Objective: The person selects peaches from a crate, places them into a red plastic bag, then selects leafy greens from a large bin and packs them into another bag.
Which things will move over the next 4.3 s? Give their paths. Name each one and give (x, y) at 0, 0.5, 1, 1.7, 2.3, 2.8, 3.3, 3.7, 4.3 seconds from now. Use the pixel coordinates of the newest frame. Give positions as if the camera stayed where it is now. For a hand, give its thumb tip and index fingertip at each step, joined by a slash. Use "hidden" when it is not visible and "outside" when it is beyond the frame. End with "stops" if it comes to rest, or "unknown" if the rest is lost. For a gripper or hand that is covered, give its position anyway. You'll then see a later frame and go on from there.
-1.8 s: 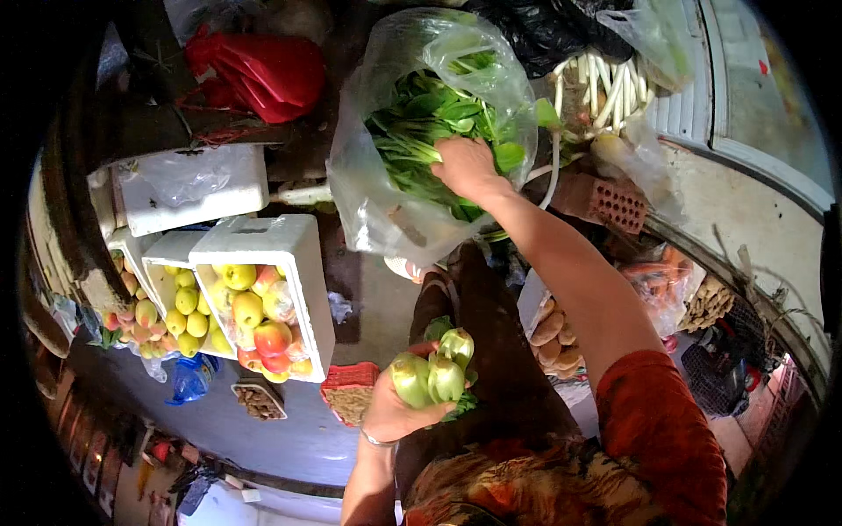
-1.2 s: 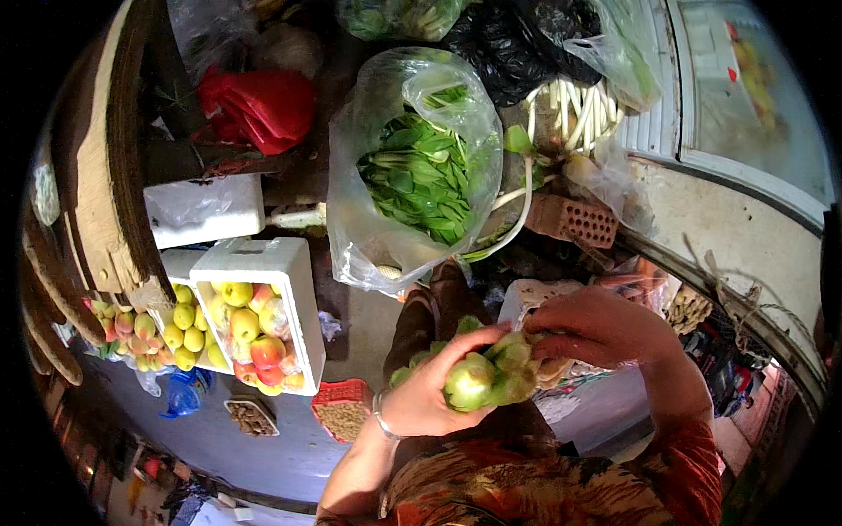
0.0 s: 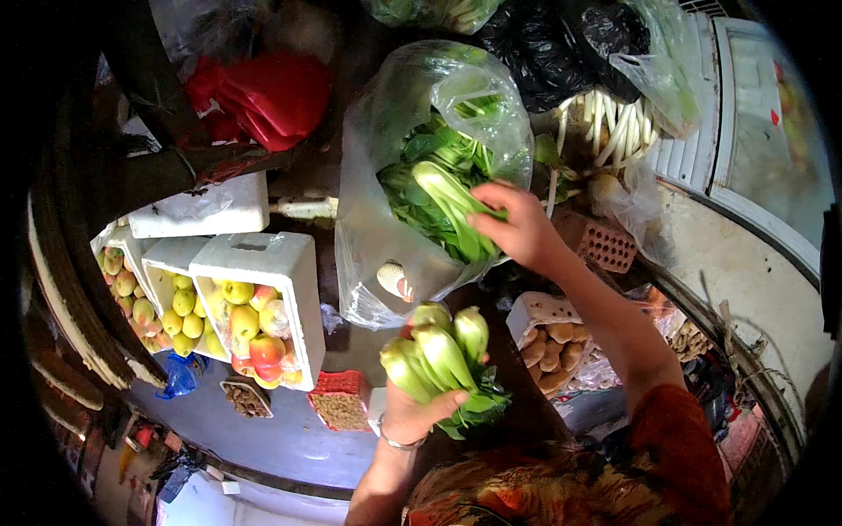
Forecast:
bunch of bok choy: (441, 363) (408, 358) (437, 390) (420, 395) (455, 396) (481, 406) (472, 406) (466, 398) (453, 398)
left hand: (470, 398)/(438, 325) (439, 377)/(408, 328) (455, 431)/(456, 363) (415, 429)/(407, 322) (440, 435)/(436, 348) (487, 451)/(482, 372) (480, 448)/(480, 372) (487, 433)/(463, 355) (459, 423)/(450, 359)
right hand: (473, 222)/(471, 206) (479, 381)/(441, 357) (434, 199)/(430, 195) (557, 268)/(546, 244) (551, 393)/(533, 370) (526, 341)/(512, 330) (521, 310)/(517, 318) (495, 345)/(501, 339) (489, 343)/(497, 341)

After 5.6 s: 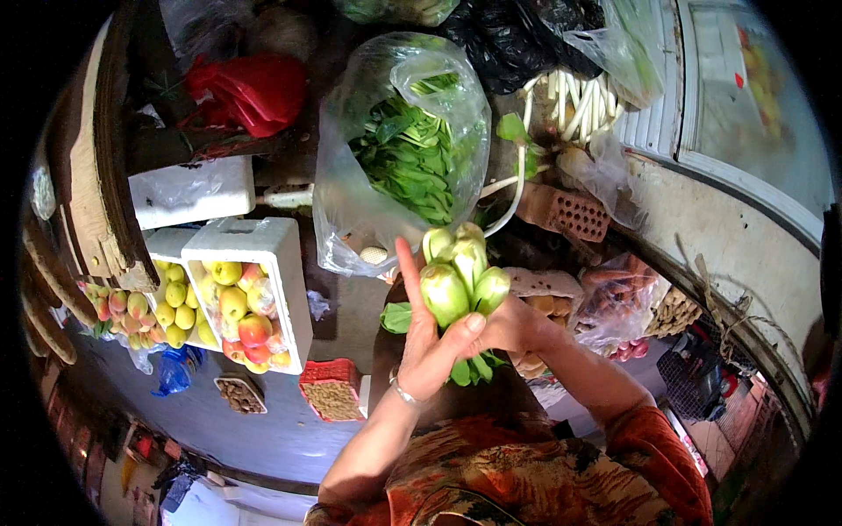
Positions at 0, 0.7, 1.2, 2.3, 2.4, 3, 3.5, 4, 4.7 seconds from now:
clear plastic bag of bok choy: (403, 153) (403, 153) (413, 154) (410, 179) (399, 223) (345, 427) (290, 479) (271, 422) (277, 407)
bunch of bok choy: (463, 287) (415, 170) (411, 172) hidden hidden hidden hidden hidden hidden
left hand: (481, 315)/(397, 245) (371, 288)/(300, 266) (355, 249)/(358, 229) (400, 347)/(418, 343) (382, 391)/(399, 386) (339, 507)/(341, 504) outside (290, 470)/(292, 469) (339, 457)/(332, 452)
right hand: (454, 358)/(444, 252) (406, 180)/(403, 142) (415, 146)/(424, 107) (474, 58)/(487, 88) (446, 135)/(474, 167) (333, 454)/(351, 458) (257, 481)/(265, 483) (245, 419)/(248, 420) (313, 390)/(311, 388)

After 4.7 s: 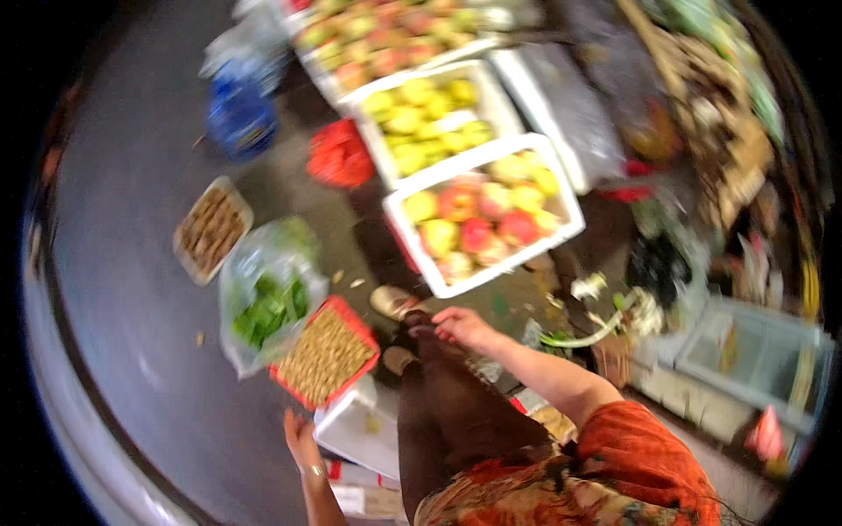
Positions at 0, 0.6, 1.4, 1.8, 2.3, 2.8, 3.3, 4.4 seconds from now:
clear plastic bag of leafy greens: (661, 206) (661, 206) (661, 206) (661, 206) (661, 206) (655, 200) (633, 216) (637, 243)
left hand: (310, 424)/(290, 410) (374, 423)/(365, 408) (720, 238)/(732, 241) (722, 237)/(731, 220) (718, 231)/(723, 219) (703, 233)/(709, 232) (706, 224)/(710, 222) (719, 224)/(720, 217)
right hand: (442, 324)/(435, 321) (527, 377)/(521, 374) (575, 377)/(571, 372) (584, 352)/(580, 347) (640, 238)/(649, 230) (643, 225)/(639, 225) (606, 247)/(604, 244) (619, 289)/(613, 281)

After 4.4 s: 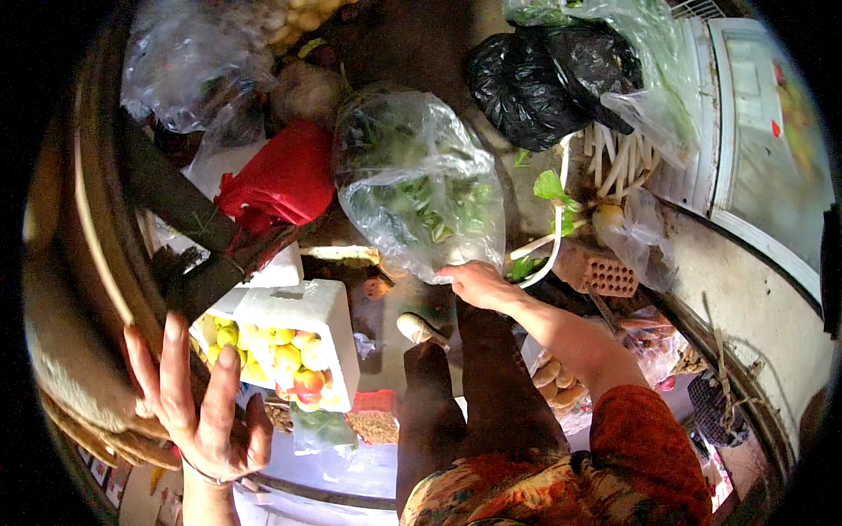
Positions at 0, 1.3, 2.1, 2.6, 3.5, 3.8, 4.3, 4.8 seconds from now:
clear plastic bag of leafy greens: (421, 184) (442, 375) (389, 383) (378, 379) (396, 361) (393, 366) (370, 396) (381, 391)
left hand: (242, 407)/(225, 346) (405, 361)/(371, 332) (406, 414)/(368, 413) (390, 405)/(358, 409) (387, 409)/(359, 417) (386, 409)/(358, 419) (383, 407)/(355, 413) (386, 404)/(373, 398)
right hand: (456, 284)/(443, 275) (519, 452)/(497, 449) (454, 381)/(441, 361) (414, 372)/(419, 369) (422, 317)/(413, 304) (421, 325)/(422, 311) (436, 334)/(424, 316) (453, 346)/(445, 333)

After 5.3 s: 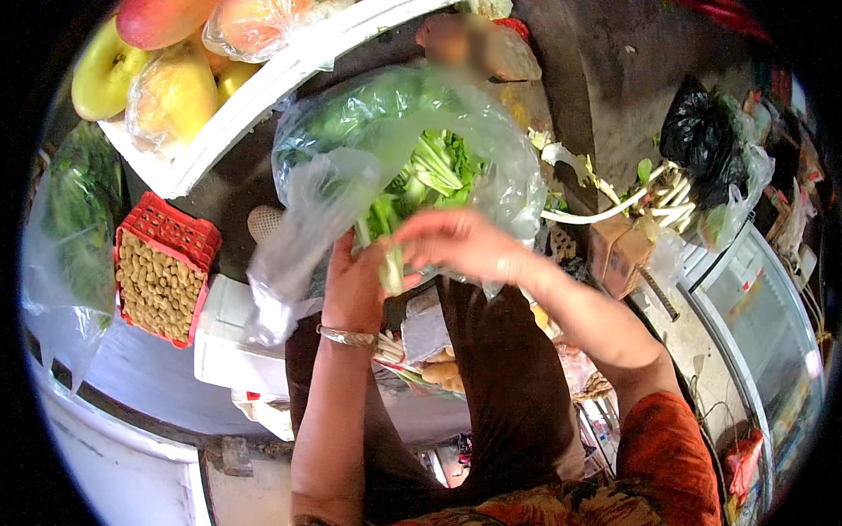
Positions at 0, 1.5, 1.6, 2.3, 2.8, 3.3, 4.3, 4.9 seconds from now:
bunch of white-stemmed leafy greens: (385, 243) (395, 227) (396, 226) (383, 226) (331, 213) (316, 218) (308, 232) (325, 236)
left hand: (384, 243)/(372, 213) (431, 258)/(418, 235) (432, 258)/(419, 235) (424, 254)/(410, 231) (369, 243)/(358, 215) (371, 233)/(356, 222) (349, 228)/(337, 218) (366, 234)/(357, 223)
right hand: (413, 251)/(401, 235) (455, 264)/(459, 262) (455, 264)/(460, 261) (452, 269)/(442, 268) (609, 284)/(594, 280) (423, 218)/(418, 181) (441, 121)/(469, 86) (425, 197)/(420, 186)

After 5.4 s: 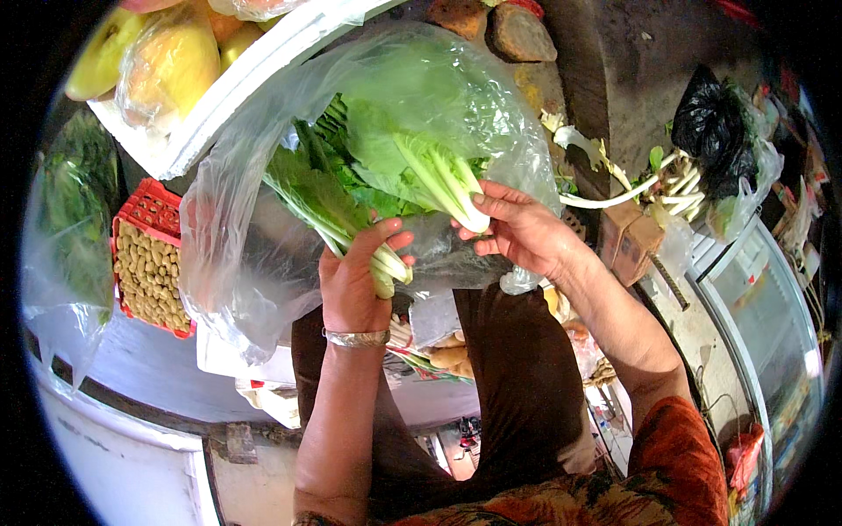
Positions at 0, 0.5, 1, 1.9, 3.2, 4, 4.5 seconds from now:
bunch of white-stemmed leafy greens: (337, 221) (339, 225) (332, 229) (359, 230) (364, 228) (379, 209) (397, 204)
left hand: (380, 226)/(374, 212) (382, 229)/(382, 219) (368, 229)/(373, 228) (402, 242)/(397, 223) (397, 240)/(383, 218) (390, 235)/(408, 222) (424, 249)/(427, 226)
right hand: (475, 198)/(458, 195) (408, 176)/(415, 162) (428, 153)/(423, 152) (442, 240)/(422, 228) (473, 183)/(477, 169) (434, 298)/(417, 266) (461, 220)/(446, 216)

